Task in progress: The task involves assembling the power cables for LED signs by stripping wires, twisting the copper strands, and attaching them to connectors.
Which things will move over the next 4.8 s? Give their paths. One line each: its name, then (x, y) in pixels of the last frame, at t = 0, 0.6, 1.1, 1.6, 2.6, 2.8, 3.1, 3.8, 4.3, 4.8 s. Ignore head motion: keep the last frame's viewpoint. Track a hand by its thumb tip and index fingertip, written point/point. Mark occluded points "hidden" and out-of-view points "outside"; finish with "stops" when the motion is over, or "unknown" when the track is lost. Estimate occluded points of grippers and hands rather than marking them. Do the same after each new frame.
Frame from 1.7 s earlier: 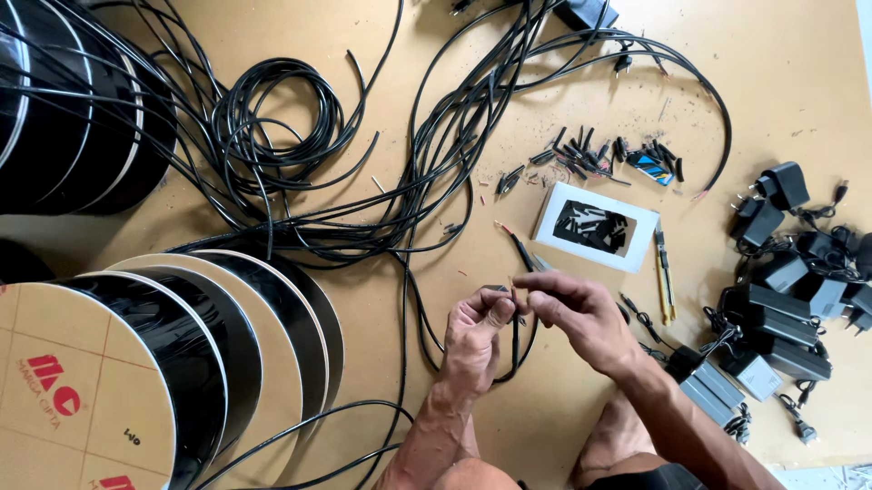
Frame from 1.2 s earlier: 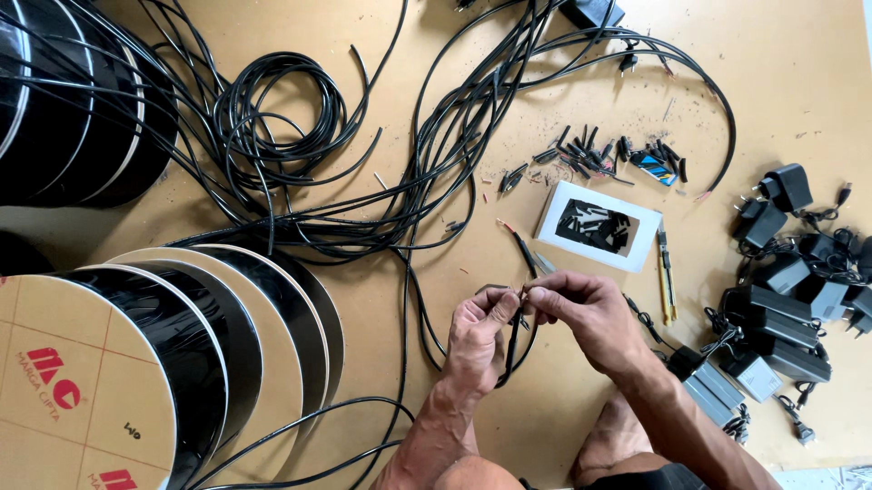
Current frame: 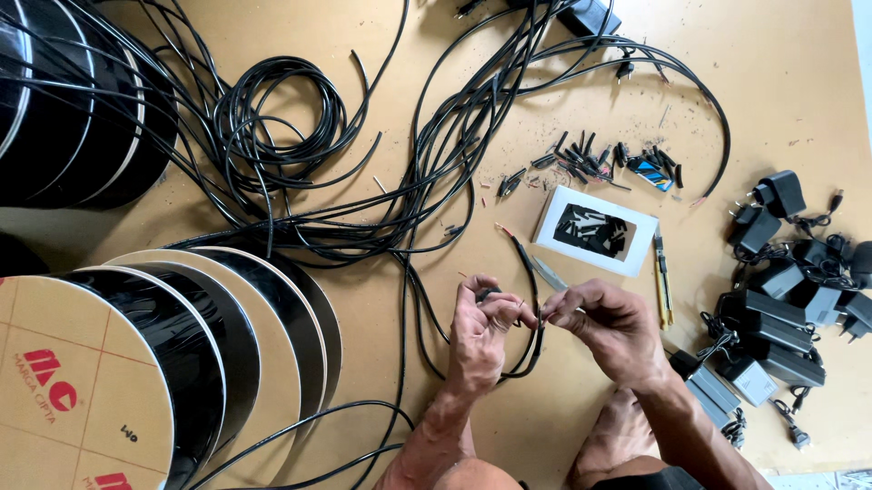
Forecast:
black power cable with stripped end: (533, 353) (535, 357) (545, 351) (530, 331) (543, 345) (545, 343) (547, 341) (546, 344) (527, 334) (525, 333)
left hand: (514, 306)/(524, 313) (532, 322)/(517, 290) (542, 323)/(543, 304) (535, 305)/(529, 291) (544, 320)/(546, 307) stops
right hand: (550, 317)/(557, 317) (536, 333)/(544, 327) (554, 316)/(560, 306) (553, 325)/(556, 321) (558, 304)/(558, 297) (560, 302)/(562, 292) (560, 302)/(568, 295) (560, 296)/(569, 288) (561, 301)/(571, 291) (555, 303)/(573, 279)

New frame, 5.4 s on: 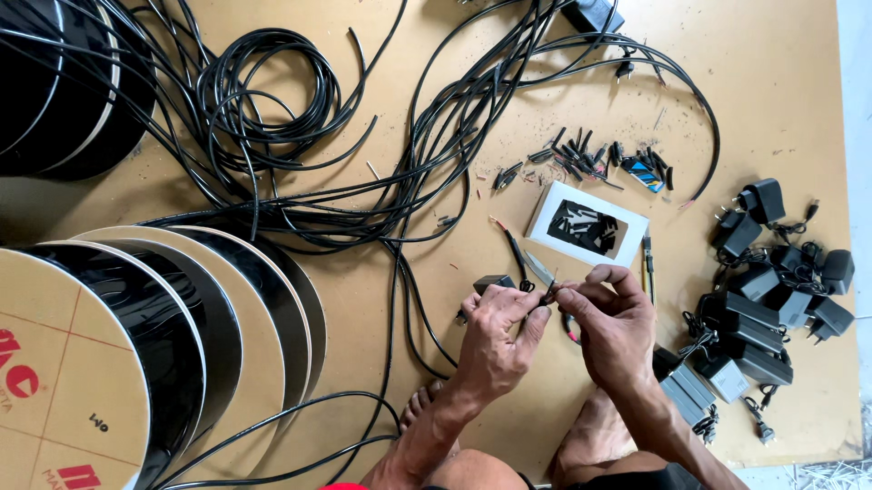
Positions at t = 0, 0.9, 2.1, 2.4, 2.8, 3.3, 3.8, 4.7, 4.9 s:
black power cable with stripped end: (525, 327) (520, 326) (519, 325) (521, 321) (516, 322) (511, 314) (507, 318) (515, 325) (515, 326)
left hand: (547, 309)/(548, 295) (543, 310)/(547, 299) (539, 310)/(545, 301) (539, 308)/(544, 302) (538, 307)/(542, 302) (531, 300)/(532, 301) (532, 304)/(535, 310) (543, 311)/(543, 314) (543, 311)/(542, 313)
right hand: (560, 295)/(587, 279) (553, 299)/(578, 273) (559, 301)/(580, 282) (556, 304)/(575, 282) (553, 309)/(573, 290) (549, 320)/(569, 291) (561, 303)/(547, 306) (563, 309)/(550, 314) (565, 311)/(549, 314)

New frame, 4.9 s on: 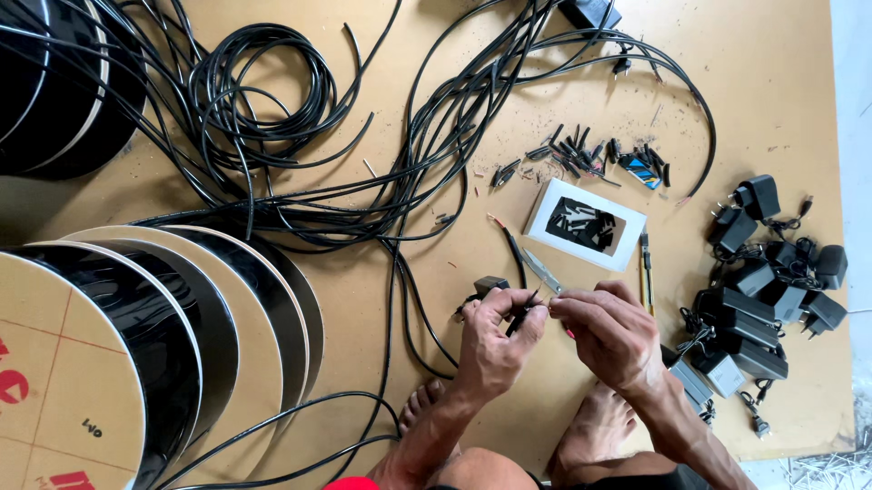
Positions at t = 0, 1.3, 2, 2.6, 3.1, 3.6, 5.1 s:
small black power adapter with thin lead: (490, 286) (491, 285) (498, 286) (501, 286) (513, 287) (512, 287) (503, 285)
left hand: (544, 308)/(543, 310) (550, 314)/(552, 312) (549, 316)/(552, 316) (548, 321)/(550, 315) stops
right hand: (566, 307)/(551, 311) (561, 318)/(557, 314) (561, 322)/(561, 328) (564, 325)/(566, 322) (570, 328)/(572, 318) (558, 340)/(579, 316) (563, 321)/(563, 313)

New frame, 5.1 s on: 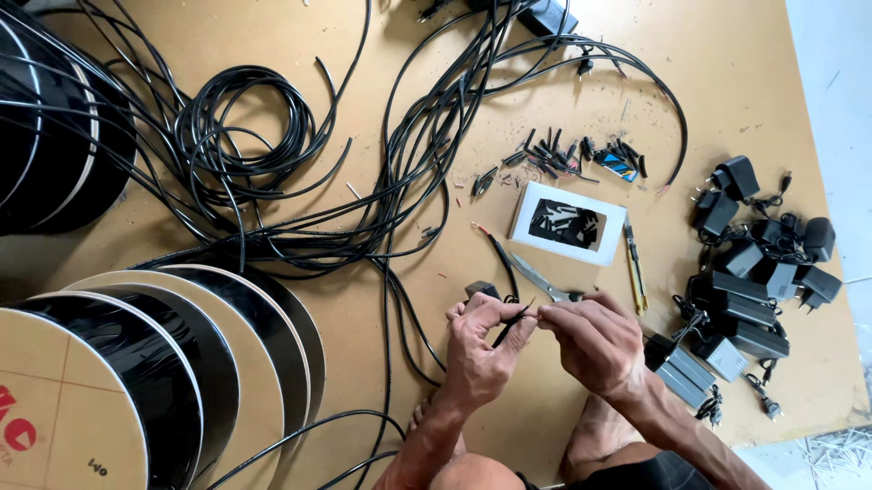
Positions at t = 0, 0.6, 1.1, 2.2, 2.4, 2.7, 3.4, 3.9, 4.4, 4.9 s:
black power cable with stripped end: (504, 332) (506, 331) (499, 330) (506, 354) (509, 355) (512, 347) (512, 347) (510, 351) stops
small black power adapter with thin lead: (482, 291) (491, 290) (489, 290) (503, 296) stops
short black heat-shrink sleeve: hidden hidden hidden hidden hidden hidden (565, 231) (530, 304) (534, 306) (530, 314)
left hand: (533, 323)/(530, 316) (532, 321)/(531, 313) (526, 316)/(529, 316) (525, 324)/(528, 321) (518, 320)/(522, 322) (505, 316)/(511, 318) (511, 310)/(518, 310) (522, 313)/(527, 318) (525, 315)/(532, 322) (531, 320)/(536, 325)
right hand: (542, 320)/(541, 313) (541, 321)/(541, 309) (564, 306)/(547, 302) (534, 308)/(529, 306) (580, 237)/(572, 228) (571, 229)/(560, 227) (565, 236)/(560, 232) (544, 308)/(536, 299) (546, 308)/(540, 304) (551, 317)/(534, 322)

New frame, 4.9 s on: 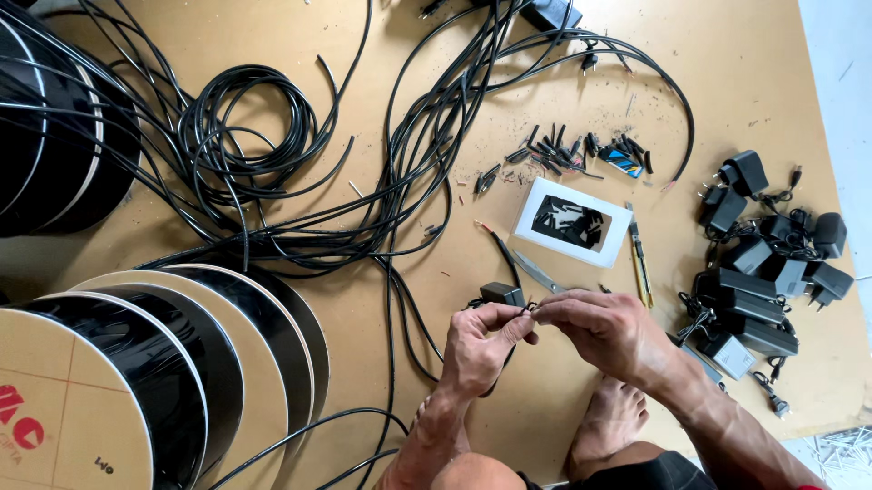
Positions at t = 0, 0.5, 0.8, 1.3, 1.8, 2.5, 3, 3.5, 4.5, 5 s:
black power cable with stripped end: (510, 355) (510, 355) (510, 356) (509, 364) (523, 351) (519, 352) (519, 356) (516, 342) (508, 335) (510, 336)
small black power adapter with thin lead: (501, 295) (502, 296) (504, 297) (503, 298) (501, 292) (500, 293) (495, 291) (499, 293) (489, 290) (476, 289)
left hand: (532, 320)/(537, 324) (536, 321)/(538, 318) (541, 323)/(544, 318) (546, 331)/(544, 322) (541, 321)/(536, 302) (540, 316)/(544, 310) (545, 313)/(542, 298) (541, 316)/(543, 313) (534, 309)/(533, 304) (531, 305)/(533, 301)
right hand: (552, 316)/(535, 321) (551, 316)/(531, 321) (553, 320)/(533, 324) (560, 324)/(536, 330) (556, 311)/(548, 313) (556, 315)/(547, 319) (557, 309)/(548, 308) (580, 297)/(553, 292) (548, 301)/(542, 310) (550, 303)/(548, 302)

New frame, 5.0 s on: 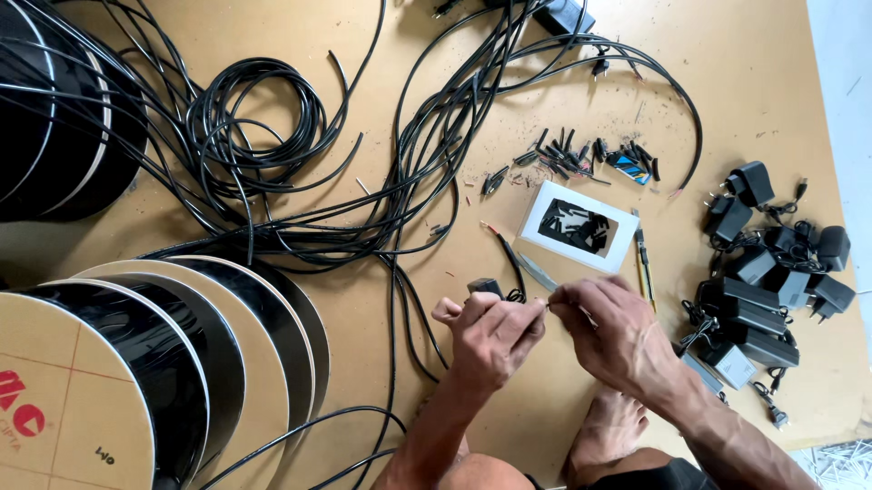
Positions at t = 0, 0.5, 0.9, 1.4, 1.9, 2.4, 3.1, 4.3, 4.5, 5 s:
right hand: (559, 305)/(557, 303) (563, 324)/(563, 289) (566, 310)/(567, 315) (555, 317)/(548, 305) (549, 317)/(558, 286) (558, 316)/(561, 308) (554, 328)/(558, 292) (562, 323)/(560, 302) (564, 319)/(560, 315) (588, 297)/(568, 308)

